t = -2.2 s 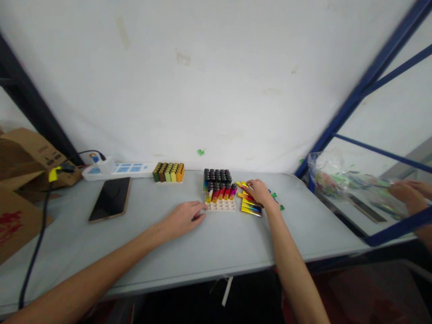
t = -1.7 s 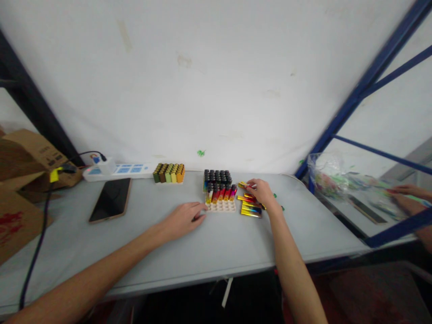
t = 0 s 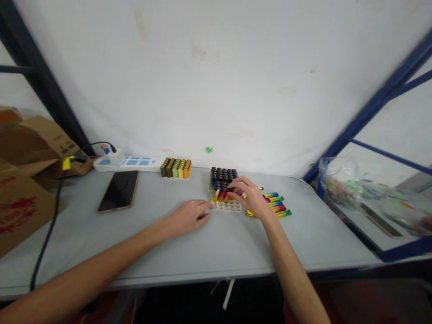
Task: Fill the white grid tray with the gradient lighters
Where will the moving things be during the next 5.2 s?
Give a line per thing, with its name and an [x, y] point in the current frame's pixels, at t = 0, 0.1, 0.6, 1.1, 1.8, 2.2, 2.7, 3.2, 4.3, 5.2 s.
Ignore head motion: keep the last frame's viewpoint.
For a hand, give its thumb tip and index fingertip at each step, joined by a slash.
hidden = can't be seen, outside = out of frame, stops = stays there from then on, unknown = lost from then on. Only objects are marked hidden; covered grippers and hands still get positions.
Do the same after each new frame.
white and gold gradient lighter: [255, 186] [255, 186] [255, 186] [258, 176] [243, 189] [235, 194] stops
pink and gold gradient lighter: [259, 198] [259, 198] [259, 198] [259, 198] hidden hidden hidden hidden [257, 193] [247, 190]
right hand: [230, 193]/[227, 189] [230, 193]/[227, 190] [257, 186]/[256, 182] [259, 177]/[259, 177] [243, 186]/[245, 183] [234, 193]/[235, 188] [235, 193]/[236, 189] [236, 191]/[236, 189] [259, 196]/[258, 193] [250, 189]/[247, 182]

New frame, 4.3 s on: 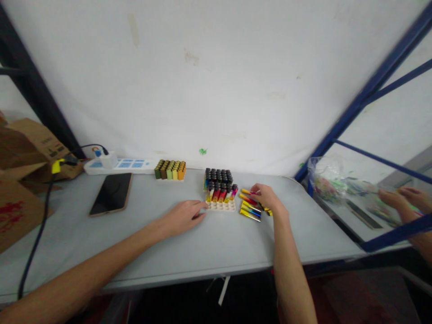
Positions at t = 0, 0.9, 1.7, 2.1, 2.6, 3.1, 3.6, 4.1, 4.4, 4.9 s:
pink and gold gradient lighter: [250, 193] [240, 190] [234, 194] stops
red and gold gradient lighter: [248, 199] [248, 199] [248, 199] [248, 199] [248, 199] [248, 199] [248, 199] [248, 199] [248, 198] [229, 191]
right hand: [252, 195]/[251, 193] [243, 188]/[240, 181] [237, 193]/[235, 189] [239, 192]/[237, 189] [238, 192]/[236, 189] [239, 193]/[237, 189] [239, 193]/[236, 190] [247, 192]/[248, 191] [249, 200]/[252, 201] [232, 190]/[233, 184]

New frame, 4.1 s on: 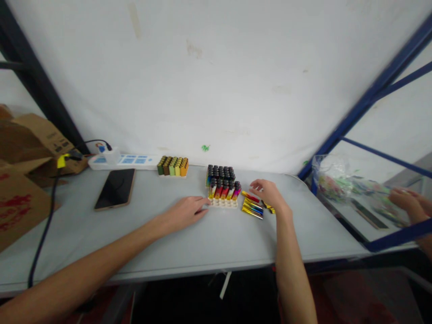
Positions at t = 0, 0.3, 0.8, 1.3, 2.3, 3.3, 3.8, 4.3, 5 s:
red and gold gradient lighter: [251, 197] [251, 195] [233, 188] [216, 190] [211, 195] [213, 191] stops
white and gold gradient lighter: [254, 203] [254, 203] [254, 203] hidden hidden [252, 202] [253, 177] [231, 194] [220, 194]
right hand: [250, 189]/[250, 188] [252, 197]/[254, 198] [235, 187]/[236, 181] [223, 191]/[221, 188] [211, 194]/[211, 190] [252, 204]/[253, 203] [258, 174]/[255, 172] [226, 193]/[230, 189] [219, 193]/[224, 188]

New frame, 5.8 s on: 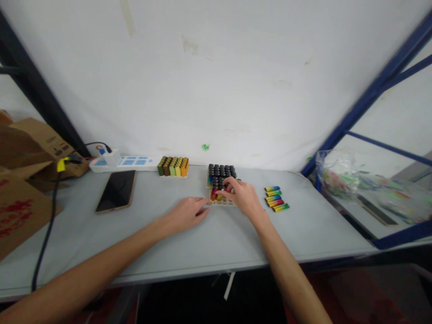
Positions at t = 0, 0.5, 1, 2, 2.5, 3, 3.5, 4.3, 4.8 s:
blue and gold gradient lighter: [256, 208] [256, 208] [257, 197] [251, 192] [246, 191] stops
white and gold gradient lighter: [253, 213] [253, 213] [252, 204] [247, 202] [248, 201] [233, 191] [228, 192] stops
blue and gold gradient lighter: [272, 189] [272, 189] [272, 189] [261, 185] [259, 186] [259, 186] [259, 186] hidden hidden
right hand: [217, 192]/[224, 185] [260, 213]/[260, 206] [258, 207]/[257, 204] [253, 202]/[251, 191] [248, 203]/[252, 202] [233, 192]/[233, 187] [230, 193]/[231, 187] [233, 191]/[233, 187] [246, 195]/[245, 189]

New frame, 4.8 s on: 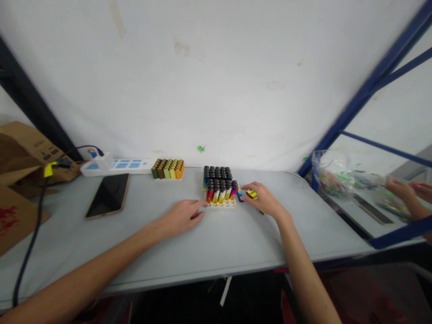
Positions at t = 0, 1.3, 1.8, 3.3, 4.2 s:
blue and gold gradient lighter: [240, 195] [233, 196] [229, 195] stops
right hand: [243, 198]/[242, 191] [236, 193]/[236, 189] [232, 193]/[229, 189] [264, 216]/[259, 188] [270, 213]/[269, 202]

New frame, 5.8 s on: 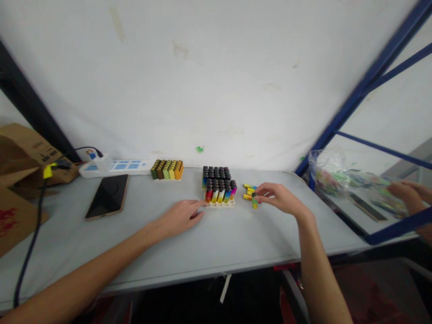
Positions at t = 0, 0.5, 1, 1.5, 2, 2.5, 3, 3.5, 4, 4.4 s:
green and gold gradient lighter: [254, 202] [238, 198] [233, 195] stops
red and gold gradient lighter: hidden hidden hidden [253, 198] [248, 195] [210, 197] [209, 198] [207, 201] [209, 198] [208, 196]
left hand: [202, 213]/[208, 208] [202, 213]/[207, 208] [202, 213]/[207, 208] [202, 213]/[208, 208] [202, 210]/[205, 212] [204, 214]/[198, 222] [202, 212]/[201, 216] [202, 211]/[201, 216] [202, 205]/[205, 185] [200, 208]/[208, 187]
right hand: [256, 198]/[255, 197] [242, 197]/[241, 195] [238, 195]/[236, 192] [259, 202]/[259, 200] [251, 196]/[250, 194] [215, 197]/[211, 192] [213, 202]/[206, 194] [213, 201]/[205, 194] [255, 179]/[253, 176] [253, 196]/[251, 189]

